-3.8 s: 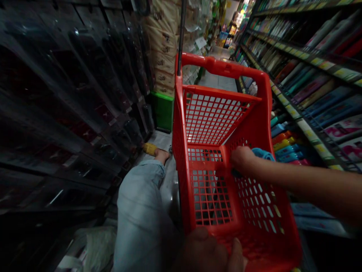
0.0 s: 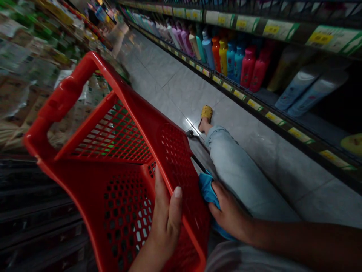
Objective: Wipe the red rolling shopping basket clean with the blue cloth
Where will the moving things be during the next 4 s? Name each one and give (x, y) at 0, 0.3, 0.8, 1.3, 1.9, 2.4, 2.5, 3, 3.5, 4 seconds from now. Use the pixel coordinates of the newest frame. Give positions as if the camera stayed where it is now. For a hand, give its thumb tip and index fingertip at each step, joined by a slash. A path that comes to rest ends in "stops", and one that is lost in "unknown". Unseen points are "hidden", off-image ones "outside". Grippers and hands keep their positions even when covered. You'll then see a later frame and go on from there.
red rolling shopping basket: (133, 170) (131, 173) (139, 171) (135, 164) (124, 167) (124, 169) (124, 169) (129, 171) (127, 170) (112, 180)
blue cloth: (209, 193) (195, 181) (187, 143) (190, 145) (163, 135) (160, 149) (161, 149) (191, 152) (195, 158) (187, 158)
left hand: (176, 190)/(160, 165) (177, 192)/(160, 165) (175, 211)/(161, 181) (162, 227)/(144, 194) (144, 217)/(135, 191) (130, 233)/(132, 205) (130, 234)/(132, 205) (119, 233)/(125, 205) (106, 240)/(115, 213) (117, 206)/(113, 177)
right hand: (210, 202)/(202, 191) (195, 185)/(189, 178) (188, 140)/(184, 134) (191, 146)/(187, 139) (162, 140)/(155, 131) (164, 159)/(155, 150) (164, 158)/(155, 149) (188, 144)/(186, 144) (192, 149)/(191, 151) (178, 147)/(181, 149)

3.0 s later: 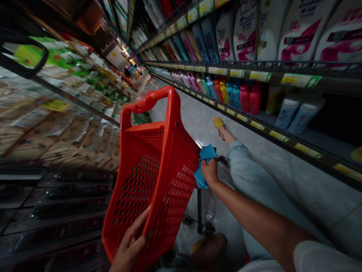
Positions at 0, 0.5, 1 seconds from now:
left hand: (148, 228)/(150, 208) (139, 231)/(143, 213) (153, 196)/(149, 177)
right hand: (201, 157)/(200, 157) (205, 160)/(204, 163) (194, 156)/(197, 158)

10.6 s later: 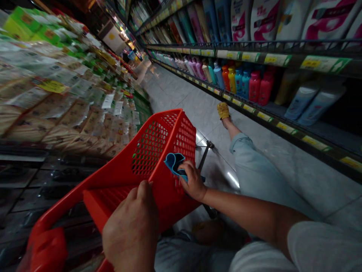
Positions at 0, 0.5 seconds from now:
red rolling shopping basket: (141, 181) (144, 189)
blue cloth: (176, 166) (202, 189)
right hand: (182, 172)/(179, 166) (199, 178)/(196, 174)

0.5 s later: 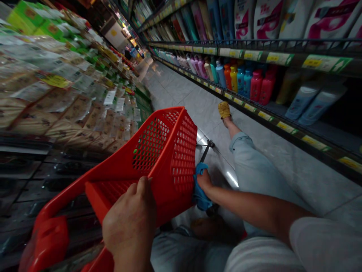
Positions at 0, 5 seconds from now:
blue cloth: (201, 185) (212, 141)
right hand: (198, 174)/(195, 170) (196, 135)/(195, 135)

